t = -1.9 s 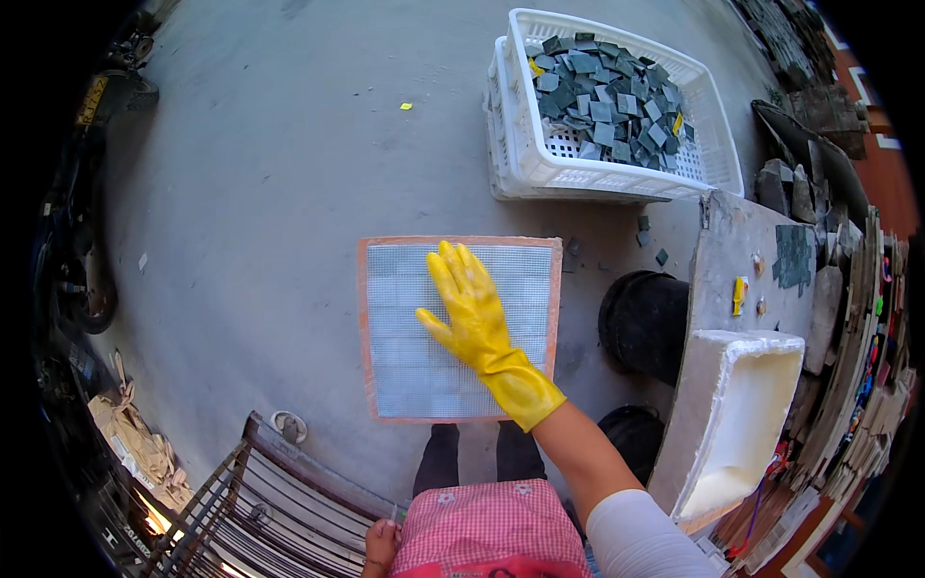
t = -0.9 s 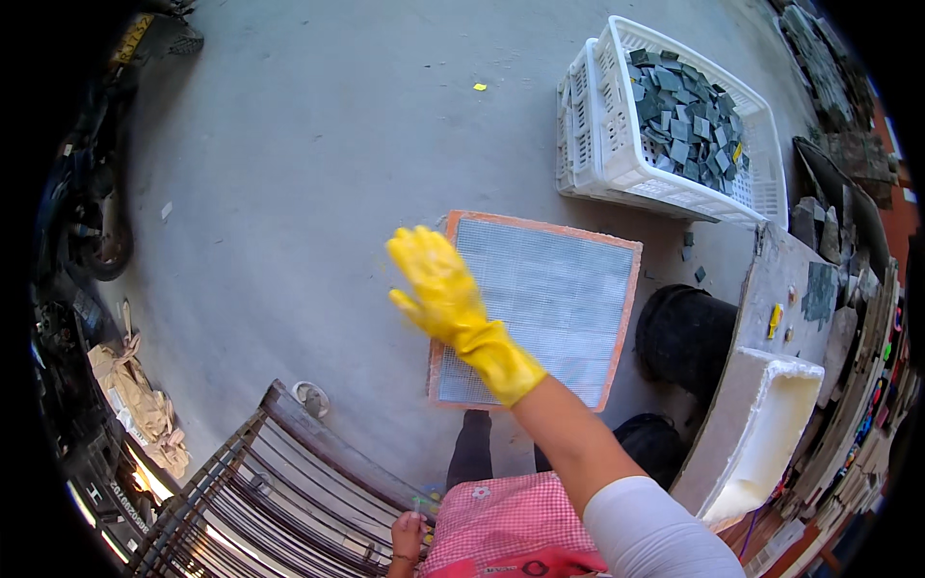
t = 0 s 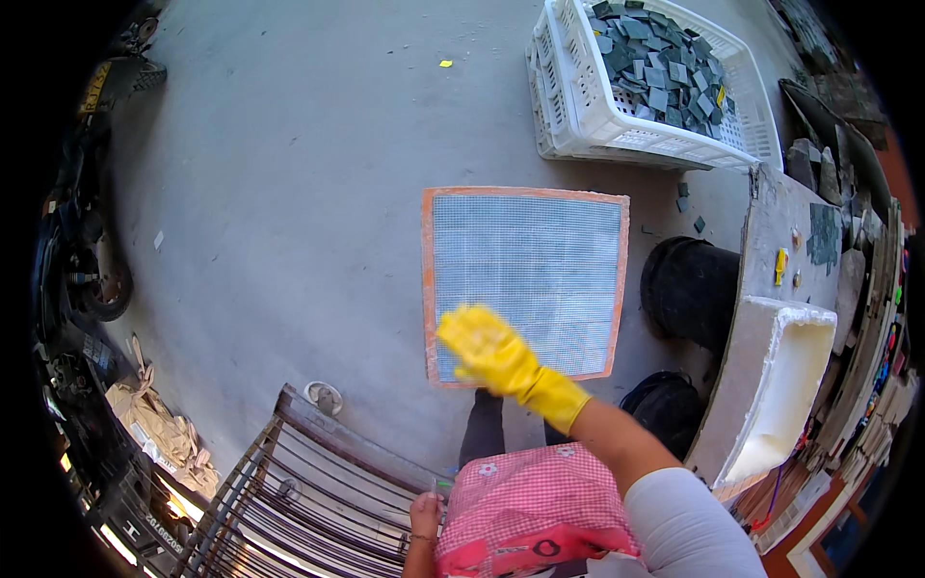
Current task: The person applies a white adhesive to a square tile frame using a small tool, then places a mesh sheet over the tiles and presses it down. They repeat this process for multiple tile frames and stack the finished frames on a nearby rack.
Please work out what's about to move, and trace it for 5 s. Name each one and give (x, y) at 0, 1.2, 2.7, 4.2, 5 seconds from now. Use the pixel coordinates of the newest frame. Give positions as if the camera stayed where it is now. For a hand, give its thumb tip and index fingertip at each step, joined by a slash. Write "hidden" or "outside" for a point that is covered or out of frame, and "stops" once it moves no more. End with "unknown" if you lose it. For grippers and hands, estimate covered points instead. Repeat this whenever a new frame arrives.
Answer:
right hand: (470, 365)/(454, 332) (556, 279)/(548, 242) (533, 239)/(540, 200) (518, 332)/(526, 297) (521, 303)/(521, 267)

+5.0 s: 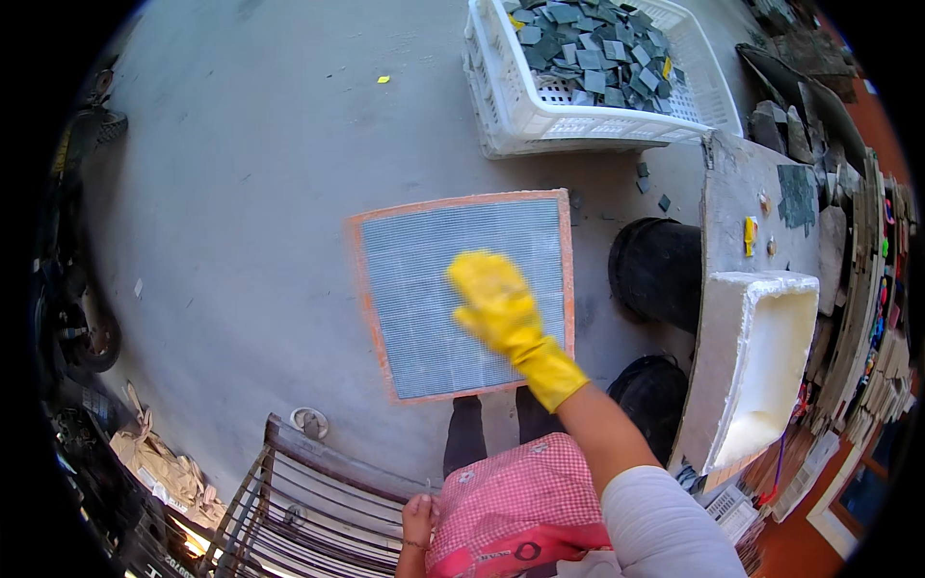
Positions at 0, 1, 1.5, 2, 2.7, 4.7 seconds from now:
orange square tile frame with mesh-covered tiles: (467, 295) (467, 295) (467, 295) (475, 291) (472, 300) outside
small metal tweezers: (428, 488) (419, 472) (459, 428) (459, 422) (464, 425) hidden
left hand: (427, 495)/(437, 502) (430, 461)/(437, 456) (451, 407)/(451, 396) (446, 404)/(449, 395) (438, 421)/(450, 395) outside
right hand: (467, 314)/(460, 278) (506, 395)/(486, 371) (542, 340)/(528, 317) (494, 328)/(481, 345) (629, 374)/(619, 379) outside/(394, 538)

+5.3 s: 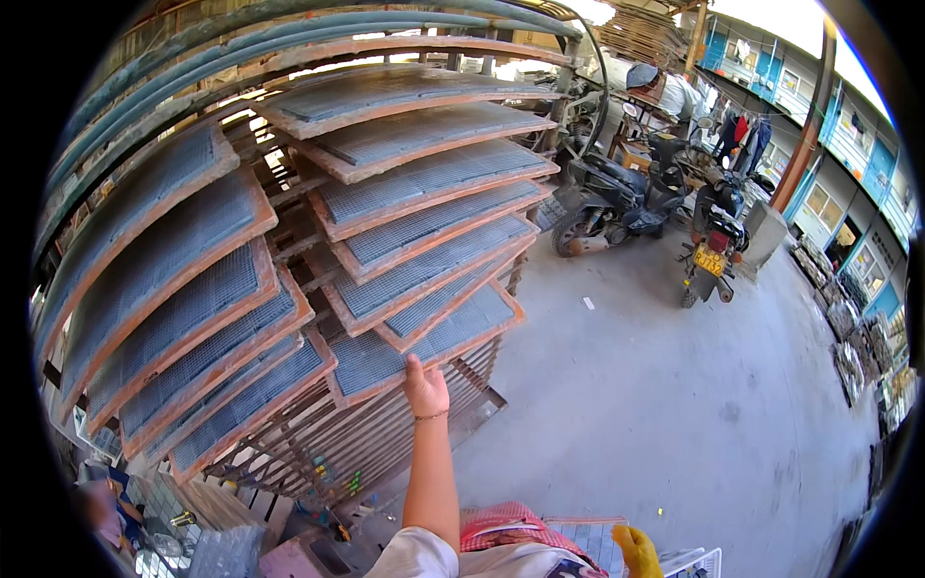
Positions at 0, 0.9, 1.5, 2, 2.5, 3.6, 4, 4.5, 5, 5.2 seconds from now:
orange square tile frame with mesh-covered tiles: (422, 335) (433, 328) (439, 315) (432, 293) hidden hidden hidden hidden hidden hidden
small metal tweezers: hidden (348, 389) (365, 352) (492, 447) (583, 557) outside outside outside outside outside
left hand: (411, 358)/(407, 336) (368, 370)/(361, 357) (386, 344)/(383, 334) (507, 456)/(500, 463) (583, 571)/(579, 555) outside outside outside outside outside
right hand: (627, 532)/(624, 528) (609, 549)/(611, 545) (592, 534)/(589, 535) outside outside outside outside outside outside outside

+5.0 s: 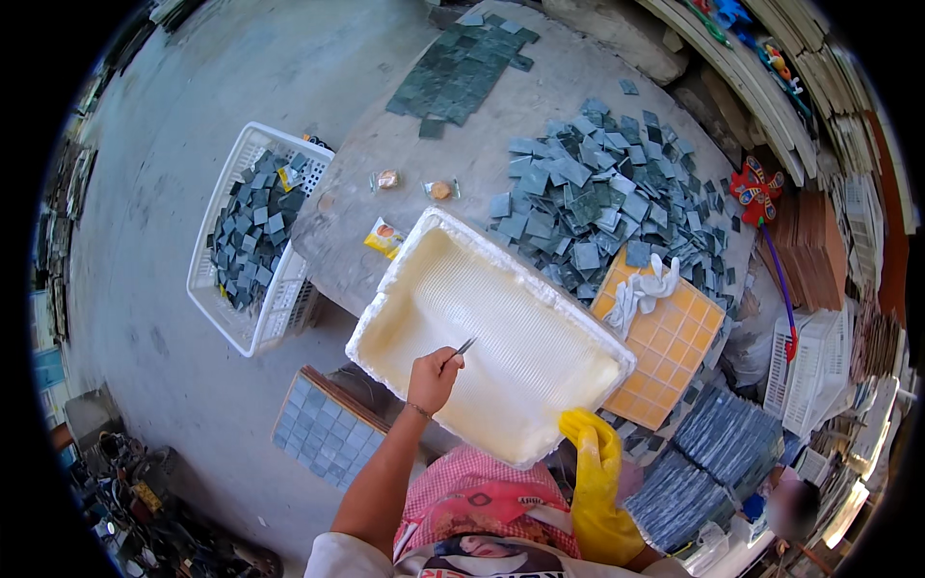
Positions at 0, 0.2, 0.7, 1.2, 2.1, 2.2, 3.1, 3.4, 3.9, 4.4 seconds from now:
white mesh sheet: (499, 344) (496, 345) (507, 324) (446, 414) (269, 481) (281, 468) (336, 444) (337, 438) (340, 433) (341, 431)
small metal tweezers: (464, 348) (463, 346) (412, 399) (373, 517) (417, 538) (424, 539) (449, 535) stops
left hand: (458, 359)/(459, 366) (456, 357)/(457, 363) (408, 411)/(409, 416) (381, 520)/(387, 523) (420, 541)/(425, 540) (428, 541)/(433, 542) (453, 538)/(461, 540) (452, 538)/(461, 542) stops
right hand: (583, 434)/(581, 414) (569, 429)/(575, 407) (510, 380)/(513, 362) (434, 448)/(421, 424) (245, 501)/(247, 480) (264, 483)/(265, 465) (315, 436)/(319, 431) stops

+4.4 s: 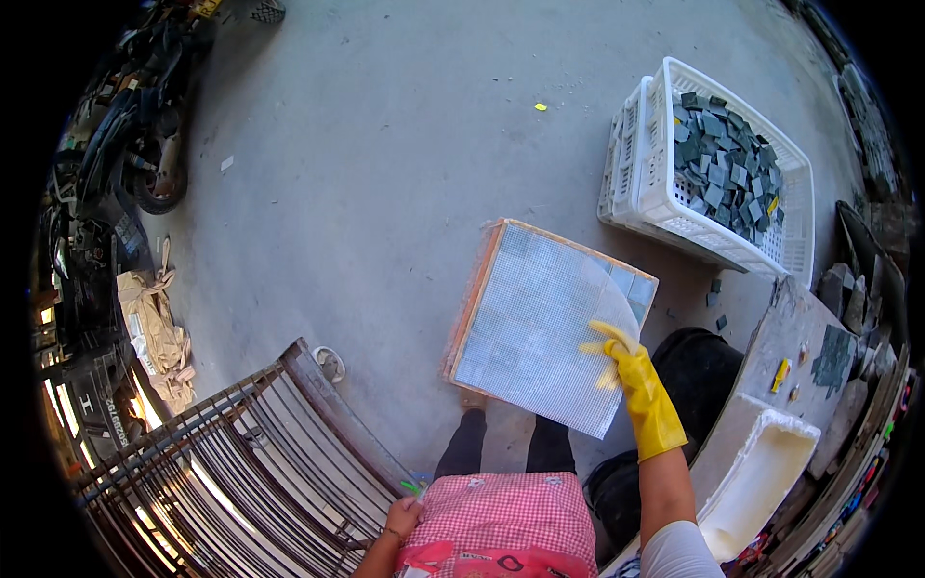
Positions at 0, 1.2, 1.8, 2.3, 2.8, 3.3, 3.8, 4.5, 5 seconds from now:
right hand: (615, 341)/(601, 333) (632, 356)/(625, 355) (570, 307)/(589, 269) (626, 307)/(658, 285) (471, 248)/(481, 212) (443, 431)/(425, 403) (448, 406)/(434, 383) (478, 436)/(463, 411) (547, 393)/(549, 361)

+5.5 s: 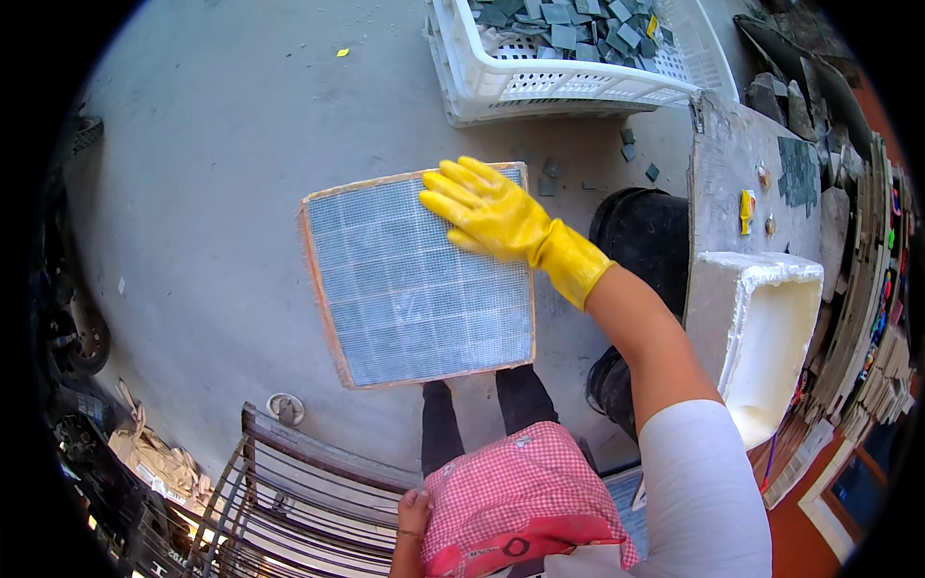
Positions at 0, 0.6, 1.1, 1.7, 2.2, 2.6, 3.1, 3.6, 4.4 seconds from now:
small metal tweezers: (421, 486) (417, 486) (413, 488) (414, 485) (419, 482) (413, 485) (410, 478) (402, 478) (398, 478)
left hand: (426, 491)/(428, 498) (422, 493)/(424, 501) (416, 494)/(423, 504) (418, 491)/(426, 500) (423, 488)/(431, 496) (417, 493)/(424, 503) (414, 486)/(420, 499) (405, 486)/(412, 492) (402, 485)/(408, 497)
right hand: (455, 233)/(433, 194) (420, 387)/(397, 355) (318, 338)/(296, 306) (325, 348)/(302, 313) (405, 378)/(388, 341) (363, 215)/(362, 168) (375, 368)/(368, 328) (490, 332)/(497, 296) (485, 349)/(490, 361)

